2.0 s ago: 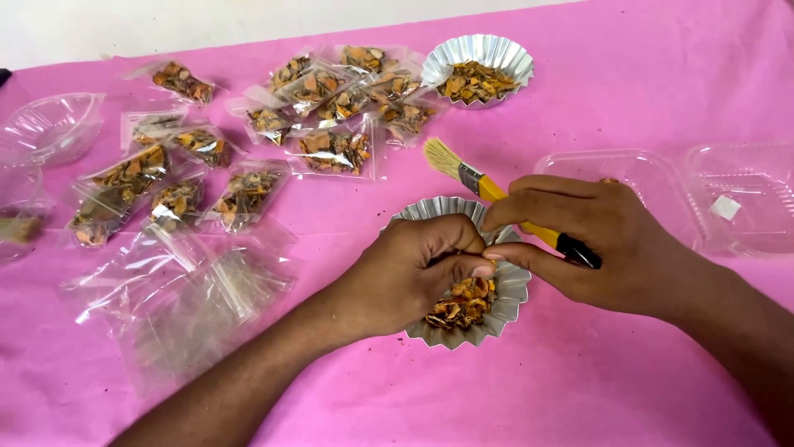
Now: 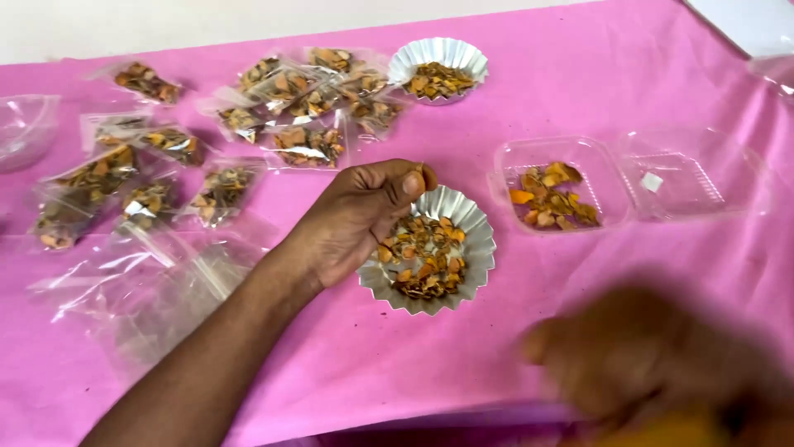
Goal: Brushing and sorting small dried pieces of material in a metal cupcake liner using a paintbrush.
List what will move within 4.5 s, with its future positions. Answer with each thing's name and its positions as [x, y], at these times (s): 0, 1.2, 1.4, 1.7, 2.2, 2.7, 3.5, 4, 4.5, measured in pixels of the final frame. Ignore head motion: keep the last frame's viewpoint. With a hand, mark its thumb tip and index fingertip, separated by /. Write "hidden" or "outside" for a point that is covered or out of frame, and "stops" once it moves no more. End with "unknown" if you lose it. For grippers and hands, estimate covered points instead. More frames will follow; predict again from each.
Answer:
yellow-handled paintbrush: [670, 430] [553, 218] [540, 243] [546, 219] [453, 165] [462, 175] [534, 142] [513, 189] [484, 221]
small dried orange piece: [419, 168] [422, 169] [421, 169] [419, 174] [434, 201] [443, 186] [418, 170] [404, 161] [397, 150]
left hand: [415, 183]/[436, 181] [414, 176]/[436, 172] [414, 174]/[435, 175] [412, 179]/[432, 178] [427, 200]/[426, 214] [434, 191]/[426, 221] [409, 170]/[426, 190] [399, 163]/[412, 176] [384, 154]/[404, 158]
right hand: [662, 389]/[584, 374] [637, 211]/[558, 225] [611, 230]/[575, 243] [628, 218]/[593, 219] [446, 205]/[438, 178] [446, 194]/[442, 193] [533, 135]/[531, 114] [523, 177]/[504, 160] [488, 224]/[479, 213]

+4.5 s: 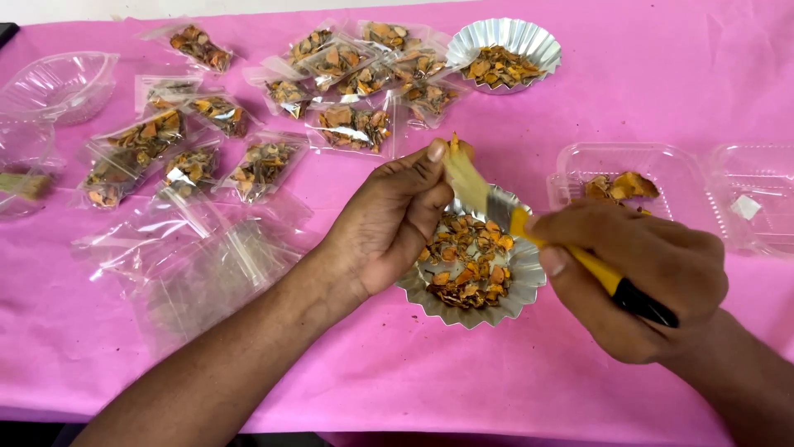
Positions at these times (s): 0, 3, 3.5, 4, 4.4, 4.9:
yellow-handled paintbrush: [552, 240] hidden hidden hidden [562, 156] [569, 181]
small dried orange piece: hidden hidden hidden [478, 191] [466, 167] [487, 185]
left hand: [439, 148]/[460, 155] [472, 222]/[488, 222] [472, 229]/[474, 244] [468, 193]/[479, 189] [458, 173]/[458, 177] [476, 185]/[484, 190]

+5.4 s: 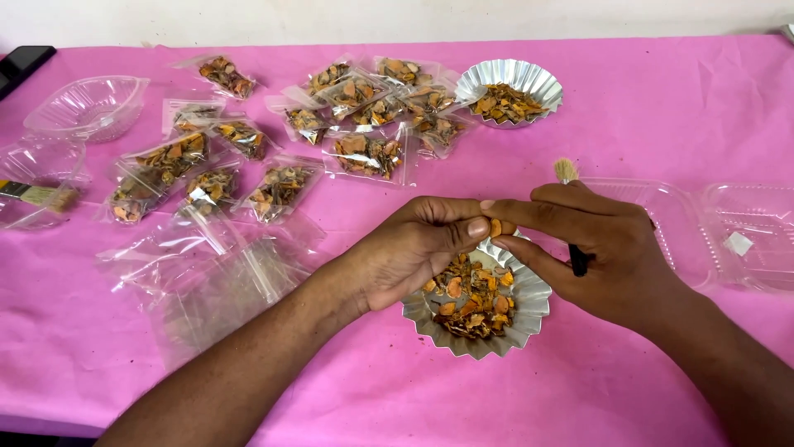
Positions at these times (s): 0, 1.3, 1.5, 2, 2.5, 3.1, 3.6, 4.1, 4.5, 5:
yellow-handled paintbrush: [573, 217] [623, 221] [602, 229] [637, 213] [618, 237] [551, 188] [622, 165] [627, 171] [551, 206] [543, 199]
small dried orange piece: [495, 227] [470, 186] [471, 189] [486, 203] [480, 198] [509, 228] [576, 196] hidden hidden hidden
small dried orange piece: hidden hidden hidden hidden hidden hidden hidden hidden [511, 239] [505, 221]
left hand: [484, 226]/[516, 220] [461, 193]/[476, 184] [464, 194]/[483, 192] [482, 205]/[483, 212] [482, 209]/[477, 213] [499, 231]/[506, 228] [479, 268]/[458, 274] [432, 284]/[445, 301] [503, 240]/[512, 243] [495, 224]/[526, 223]
right hand: [502, 237]/[492, 203] [716, 169]/[611, 203] [666, 177]/[588, 208] [743, 175]/[630, 194] [673, 179]/[585, 226] [508, 242]/[514, 209] [575, 196]/[588, 204] [593, 200]/[595, 212] [518, 244]/[524, 237] [512, 230]/[516, 230]

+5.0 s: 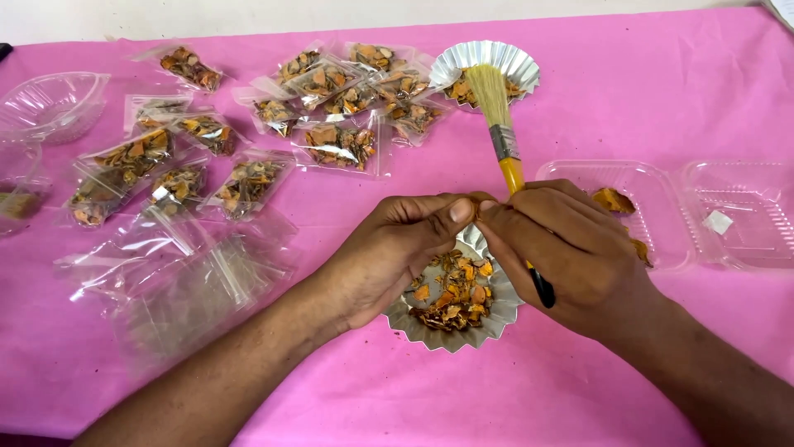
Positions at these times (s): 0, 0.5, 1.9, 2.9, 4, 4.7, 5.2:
yellow-handled paintbrush: [514, 181] [578, 216] [615, 195] [622, 207] [611, 139] [634, 131] [562, 176]
small dried orange piece: [476, 206] [444, 174] [459, 193] [448, 181] hidden hidden hidden
left hand: [465, 210]/[500, 208] [442, 183]/[474, 184] [458, 194]/[448, 211] [449, 187]/[429, 207] [478, 252]/[477, 247] [457, 293]/[454, 292] [459, 303]/[455, 331]
right hand: [483, 215]/[486, 215] [583, 205]/[544, 196] [658, 171]/[602, 172] [674, 179]/[607, 186] [564, 191]/[566, 184] [576, 173]/[575, 176] [538, 217]/[527, 222]

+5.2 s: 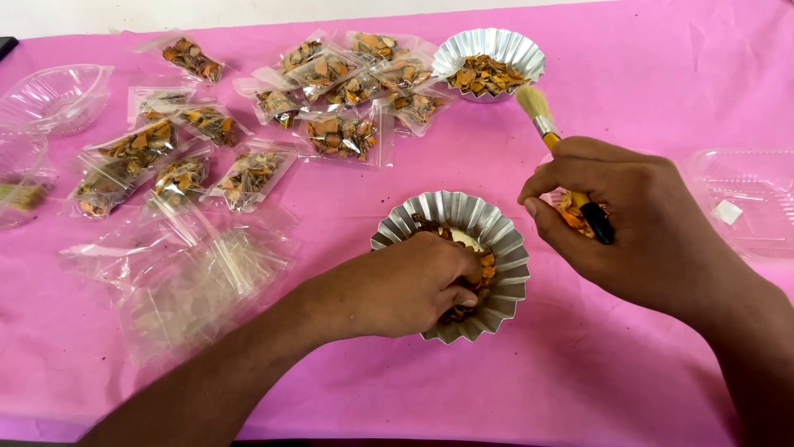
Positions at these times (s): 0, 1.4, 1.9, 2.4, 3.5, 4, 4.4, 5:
yellow-handled paintbrush: [564, 164] [551, 188] [619, 167] [553, 221] [519, 179] [586, 201] [576, 215] [541, 152]
small dried orange piece: hidden hidden [469, 215] [449, 173] [478, 195] [451, 179] [448, 160] [502, 185]
left hand: [460, 294]/[456, 321] [476, 281]/[483, 290] [457, 201]/[471, 226] [448, 169]/[456, 195] [464, 193]/[494, 195] [441, 168]/[448, 199] [442, 163]/[463, 176] [476, 197]/[491, 213]
right hand: [540, 206]/[528, 211] [536, 188]/[513, 201] [628, 153]/[604, 126] [547, 210]/[522, 213] [484, 217]/[489, 201] [611, 185]/[572, 169] [568, 192]/[537, 194] [508, 188]/[513, 186]

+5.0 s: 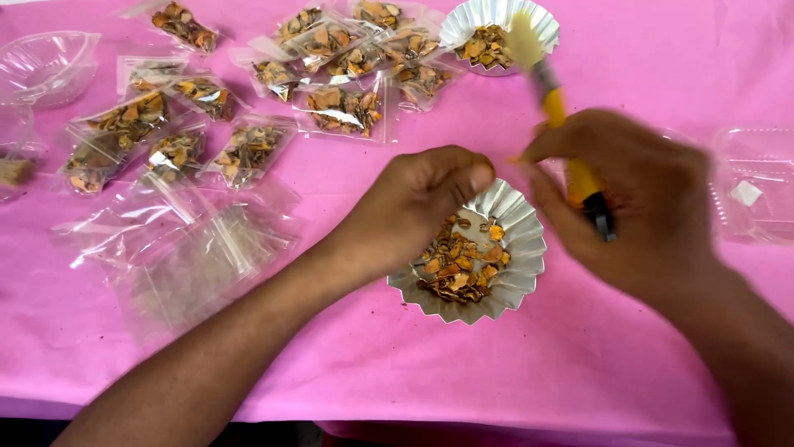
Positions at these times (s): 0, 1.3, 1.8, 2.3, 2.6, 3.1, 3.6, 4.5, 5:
yellow-handled paintbrush: [561, 124] [537, 167] [620, 181] [636, 171] [611, 196] [525, 166] [538, 162] [591, 191] [599, 196]
small dried orange piece: hidden [502, 194] [480, 159] [472, 151] [461, 144] [492, 183] [490, 185] [452, 143] [454, 148]
left hand: [488, 173]/[502, 191] [495, 182]/[519, 211] [474, 160]/[491, 154] [466, 153]/[475, 159] [457, 143]/[467, 158] [491, 181]/[470, 212] [475, 172]/[516, 176] [448, 138]/[458, 170] [444, 132]/[475, 151]
right hand: [523, 164]/[528, 162] [490, 208]/[507, 190] [623, 159]/[597, 148] [650, 155]/[599, 150] [605, 171]/[563, 173] [476, 209]/[483, 182] [493, 200]/[495, 161] [606, 165]/[561, 159] [630, 186]/[576, 170]

